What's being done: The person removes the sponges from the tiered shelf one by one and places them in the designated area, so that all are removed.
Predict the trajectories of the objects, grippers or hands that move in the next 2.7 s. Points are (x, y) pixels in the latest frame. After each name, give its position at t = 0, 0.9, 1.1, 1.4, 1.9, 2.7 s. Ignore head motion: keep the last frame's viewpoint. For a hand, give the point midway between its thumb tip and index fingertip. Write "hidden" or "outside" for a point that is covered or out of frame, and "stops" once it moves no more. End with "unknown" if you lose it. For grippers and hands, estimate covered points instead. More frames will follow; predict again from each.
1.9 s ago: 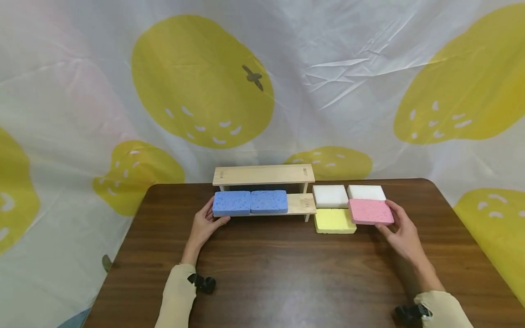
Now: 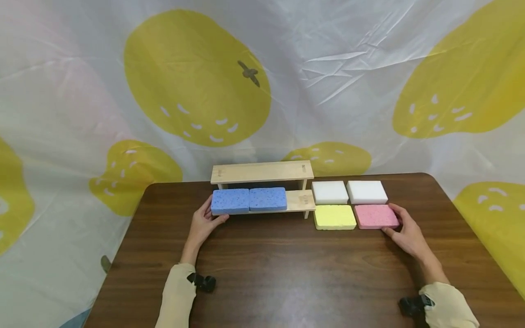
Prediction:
right hand: (382, 213) (384, 205) (379, 204) (368, 203) (347, 203) (320, 204)

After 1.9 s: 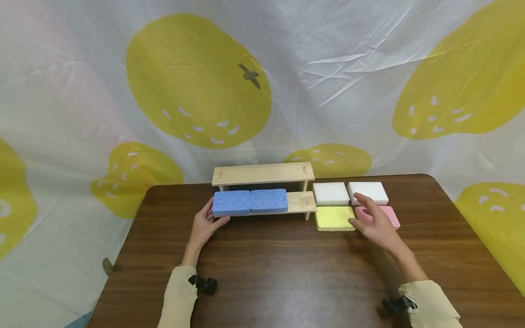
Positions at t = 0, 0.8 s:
right hand: (348, 205) (321, 205)

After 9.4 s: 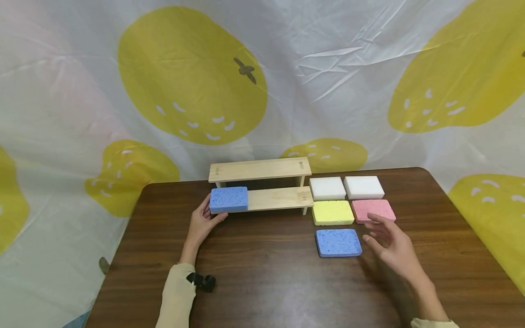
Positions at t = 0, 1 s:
right hand: (362, 224) (323, 200)

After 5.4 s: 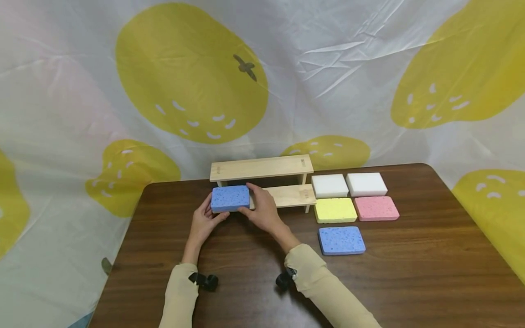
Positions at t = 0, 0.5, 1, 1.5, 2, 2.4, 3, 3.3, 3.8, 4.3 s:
blue sponge: (231, 198) (231, 198) (234, 200) (238, 201) (243, 202) (256, 203) (267, 210) (274, 212) (282, 216) (292, 218)
right hand: (247, 194) (248, 194) (250, 195) (255, 197) (260, 197) (271, 198) (283, 204) (288, 206) (296, 210) (306, 212)

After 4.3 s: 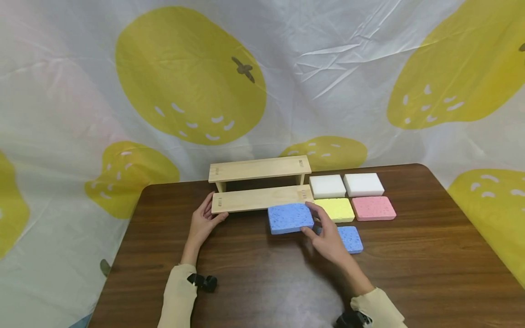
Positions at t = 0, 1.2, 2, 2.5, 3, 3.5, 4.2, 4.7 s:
blue sponge: (290, 218) (320, 229) (340, 230) (360, 226) (372, 228) (381, 228) (388, 236) (387, 236)
right hand: (304, 212) (332, 223) (351, 226) (370, 225) (382, 225) (390, 225) (397, 230) (395, 230)

